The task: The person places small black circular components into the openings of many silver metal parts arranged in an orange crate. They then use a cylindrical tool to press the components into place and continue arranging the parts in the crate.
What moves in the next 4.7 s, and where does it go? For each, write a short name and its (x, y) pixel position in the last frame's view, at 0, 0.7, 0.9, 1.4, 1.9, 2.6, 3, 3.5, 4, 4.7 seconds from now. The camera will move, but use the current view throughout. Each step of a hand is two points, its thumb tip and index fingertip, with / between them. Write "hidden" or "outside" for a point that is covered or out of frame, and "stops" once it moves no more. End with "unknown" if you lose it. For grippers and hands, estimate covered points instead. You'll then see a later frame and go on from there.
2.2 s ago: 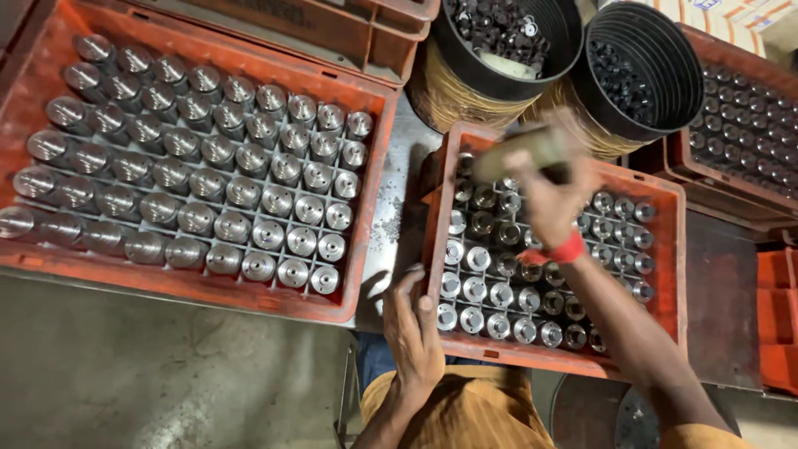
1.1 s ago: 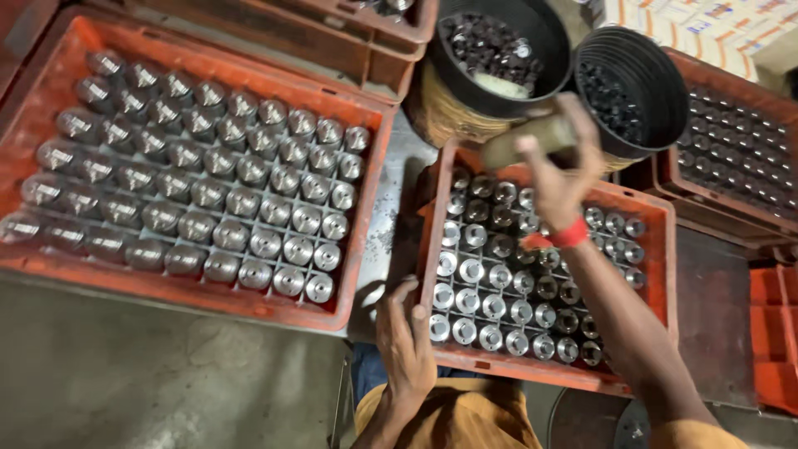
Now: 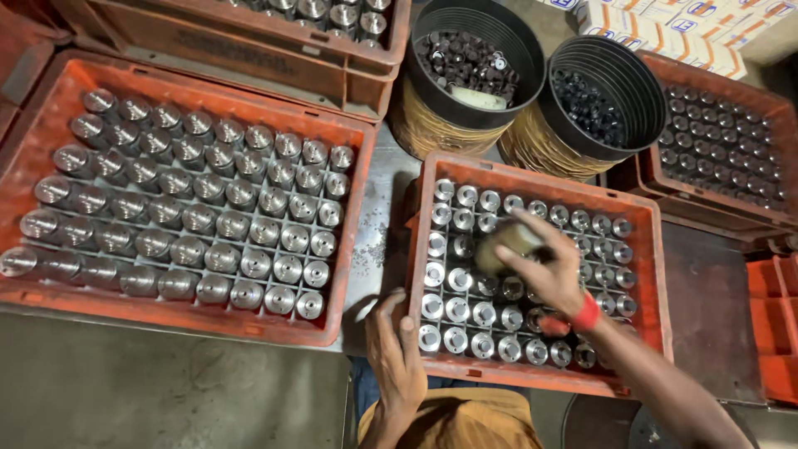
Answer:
cream cylindrical pressing tool: (507, 246) (549, 260) (451, 227) (496, 244) (529, 240) (574, 110) (584, 132) stops
silver metal cylinder: (429, 338) (429, 338) (429, 338) (429, 338) (429, 338) (429, 338) (429, 338) (420, 340) (447, 333) hidden
silver metal cylinder: (455, 340) (455, 340) (455, 340) (455, 340) (455, 340) (455, 340) (455, 340) (453, 343) (523, 327) hidden
left hand: (405, 318)/(400, 297) (389, 319)/(383, 299) (382, 312)/(376, 292) (390, 309)/(385, 291) (385, 309)/(379, 291) (378, 305)/(371, 290) (427, 325)/(419, 297) (415, 333)/(411, 330) (451, 318)/(440, 306) (437, 361)/(458, 340)
right hand: (499, 257)/(512, 215) (550, 277)/(580, 238) (439, 243)/(438, 203) (487, 252)/(495, 212) (522, 249)/(533, 207) (565, 119)/(556, 89) (550, 281)/(537, 257) (460, 362)/(454, 344) (540, 310)/(526, 288) (517, 344)/(505, 325)

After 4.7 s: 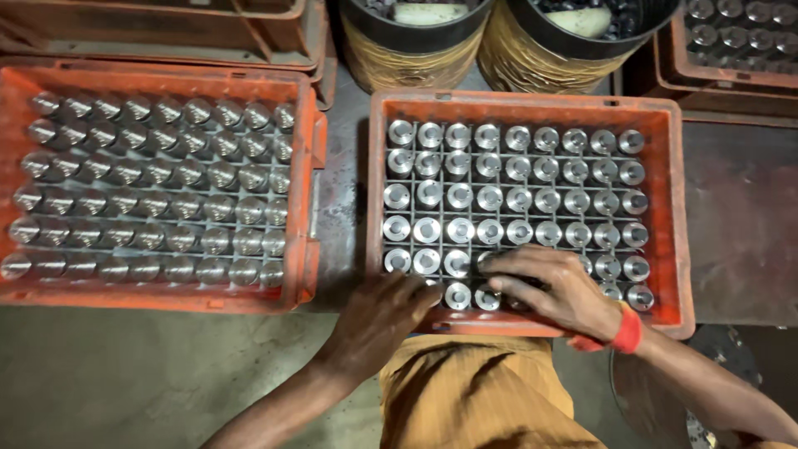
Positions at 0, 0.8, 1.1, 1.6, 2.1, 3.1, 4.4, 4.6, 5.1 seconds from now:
silver metal cylinder: (487, 297) (561, 269) (497, 285) hidden hidden hidden (494, 296) stops
silver metal cylinder: hidden hidden hidden (543, 296) (598, 290) hidden (559, 297) stops
silver metal cylinder: hidden hidden hidden hidden hidden (605, 294) (579, 299) (579, 299) hidden
silver metal cylinder: hidden hidden hidden hidden hidden (690, 295) (611, 298) (611, 298) hidden
silver metal cylinder: (640, 297) (640, 297) (640, 297) hidden hidden hidden (687, 301) (650, 299) hidden
left hand: (413, 311)/(434, 288) (472, 264)/(479, 282) (459, 321)/(463, 290) (499, 296)/(509, 289) (532, 289)/(522, 275) (620, 288)/(603, 267) (465, 274)/(466, 260) (455, 275)/(456, 260) (401, 274)/(388, 247)
right hand: (496, 287)/(485, 268) (555, 286)/(533, 240) (536, 310)/(510, 290) (549, 309)/(545, 293) (582, 281)/(571, 266) (732, 284)/(718, 263) (663, 314)/(652, 278) (653, 325)/(635, 295) (490, 278)/(479, 254)

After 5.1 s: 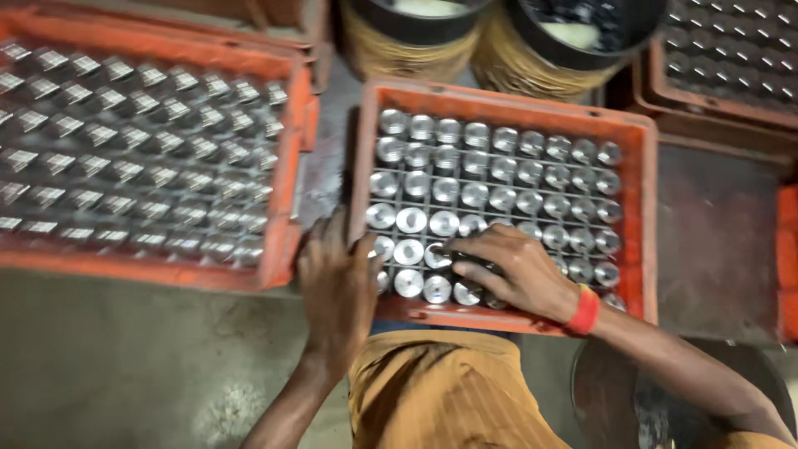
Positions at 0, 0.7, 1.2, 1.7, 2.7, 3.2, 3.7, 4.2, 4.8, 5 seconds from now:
silver metal cylinder: (408, 252) (419, 250) (439, 257) (410, 247) (410, 247) (410, 247) (410, 247) hidden hidden hidden
silver metal cylinder: (410, 221) (410, 221) (410, 221) (413, 216) (432, 221) (417, 211) (415, 204) hidden hidden hidden
silver metal cylinder: hidden (415, 183) (415, 183) (415, 183) (415, 183) (417, 179) (419, 175) (465, 173) (415, 174) (415, 174)
left hand: (376, 263)/(366, 235) (396, 243)/(373, 219) (385, 279)/(385, 230) (382, 214)/(374, 193) (379, 244)/(395, 199) (389, 179)/(374, 160) (395, 180)/(381, 172) (390, 142)/(410, 165) (383, 146)/(373, 127) (388, 146)/(385, 134)
right hand: (465, 272)/(456, 248) (432, 255)/(429, 235) (440, 278)/(438, 241) (416, 227)/(421, 202) (435, 242)/(429, 206) (426, 196)/(434, 170) (411, 185)/(419, 162) (462, 155)/(455, 152) (418, 152)/(426, 131) (412, 149)/(418, 132)

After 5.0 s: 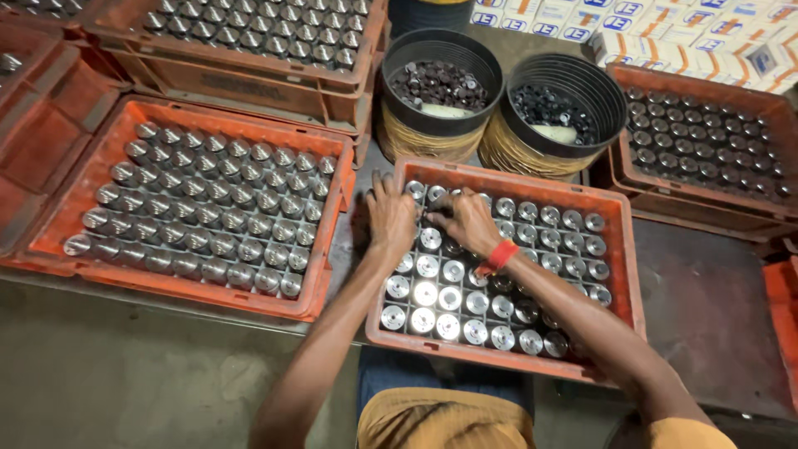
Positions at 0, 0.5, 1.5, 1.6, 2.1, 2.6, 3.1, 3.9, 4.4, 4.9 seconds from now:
silver metal cylinder: (435, 216) (459, 217) (433, 215) hidden hidden hidden hidden hidden hidden hidden
silver metal cylinder: hidden hidden (416, 168) (413, 182) (413, 184) (413, 187) (412, 189) (412, 189) (412, 189) hidden
silver metal cylinder: hidden hidden (488, 167) (494, 185) hidden hidden hidden hidden (435, 194) hidden
silver metal cylinder: hidden hidden hidden hidden hidden hidden hidden (538, 220) (481, 223) (481, 223)
left hand: (409, 215)/(407, 206) (427, 210)/(408, 186) (414, 140)/(396, 146) (423, 155)/(409, 154) (422, 200)/(433, 177) (466, 191)/(466, 149) (455, 217)/(462, 191) (445, 180)/(467, 207) (451, 235)/(448, 220) (461, 215)/(448, 204)
right hand: (429, 216)/(435, 204) (448, 223)/(461, 205) (517, 141)/(506, 138) (494, 169)/(489, 159) (475, 198)/(479, 185) (495, 197)/(498, 190) (487, 221)/(489, 199) (544, 194)/(530, 188) (488, 245)/(491, 228) (560, 208)/(543, 199)

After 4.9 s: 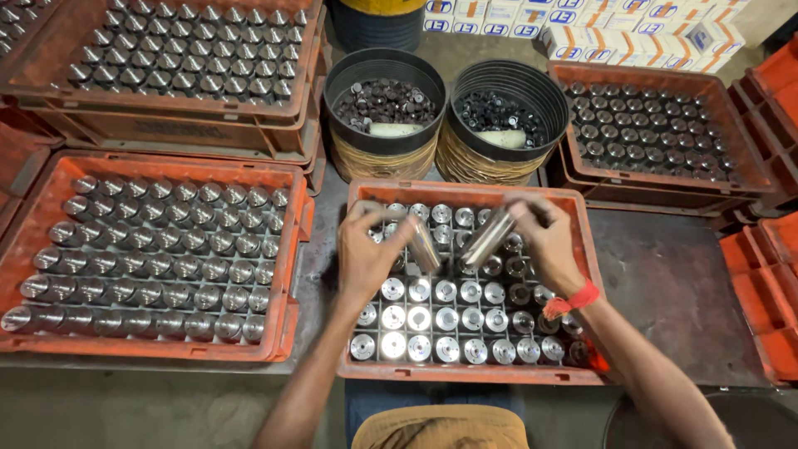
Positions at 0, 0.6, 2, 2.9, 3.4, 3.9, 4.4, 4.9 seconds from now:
silver metal cylinder: (421, 244) (420, 261) (420, 261) (420, 261) hidden hidden hidden hidden
silver metal cylinder: (489, 237) (444, 261) (444, 261) (444, 261) hidden hidden hidden hidden
silver metal cylinder: hidden (448, 321) hidden (477, 317) (446, 320) hidden hidden hidden
silver metal cylinder: hidden hidden hidden hidden (487, 219) (486, 216) (503, 228) (485, 217)
left hand: (419, 233)/(406, 223) (416, 278)/(415, 264) (429, 325)/(413, 311) (430, 318)/(428, 303) (442, 279)/(440, 263) (470, 213)/(450, 211) (468, 234)/(456, 213) (464, 247)/(447, 240)
right hand: (513, 214)/(498, 207) (457, 283)/(454, 266) (447, 309)/(451, 285) (467, 328)/(473, 292) (493, 276)/(495, 263) (480, 216)/(485, 207) (493, 234)/(504, 214) (478, 247)/(486, 230)

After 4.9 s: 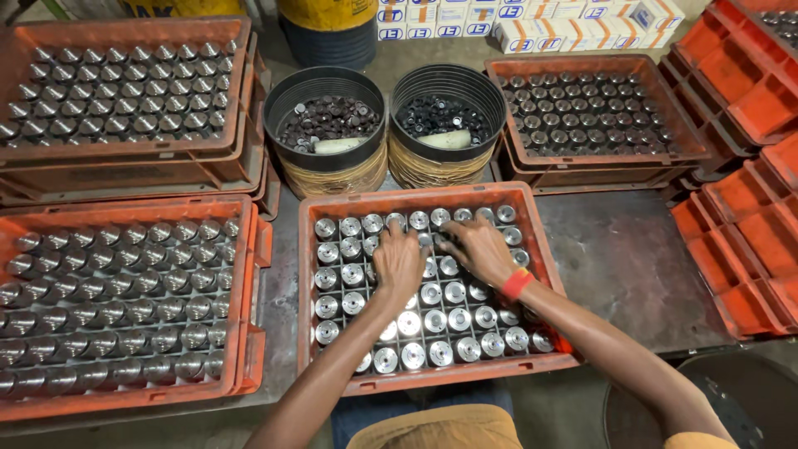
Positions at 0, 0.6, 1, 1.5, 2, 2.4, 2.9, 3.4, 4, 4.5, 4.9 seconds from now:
silver metal cylinder: hidden (475, 242) (445, 240) (445, 240) (445, 240) hidden hidden hidden hidden hidden hidden
silver metal cylinder: hidden hidden hidden (501, 243) (455, 261) (450, 266) (450, 266) (450, 266) (450, 266) hidden hidden
silver metal cylinder: hidden hidden hidden hidden (455, 292) (463, 295) (473, 299) (457, 295) (457, 295) hidden hidden
silver metal cylinder: hidden hidden hidden hidden (460, 320) (460, 320) (460, 321) (460, 321) (481, 327) (457, 332) (457, 332)
left hand: (427, 250)/(409, 246) (438, 248)/(417, 232) (425, 275)/(417, 261) (413, 233)/(411, 237) (415, 294)/(429, 268) (437, 290)/(421, 287) (439, 322)/(434, 289) (440, 328)/(425, 318) (445, 344)/(435, 310) (458, 241)/(455, 226) (470, 213)/(449, 209)
right hand: (439, 249)/(445, 230) (463, 252)/(465, 231) (461, 266)/(464, 251) (518, 220)/(505, 214) (471, 279)/(470, 261) (464, 297)/(463, 283) (469, 313)/(471, 287) (461, 332)/(463, 314) (473, 340)/(476, 305) (497, 228)/(500, 215) (489, 215)/(494, 202)

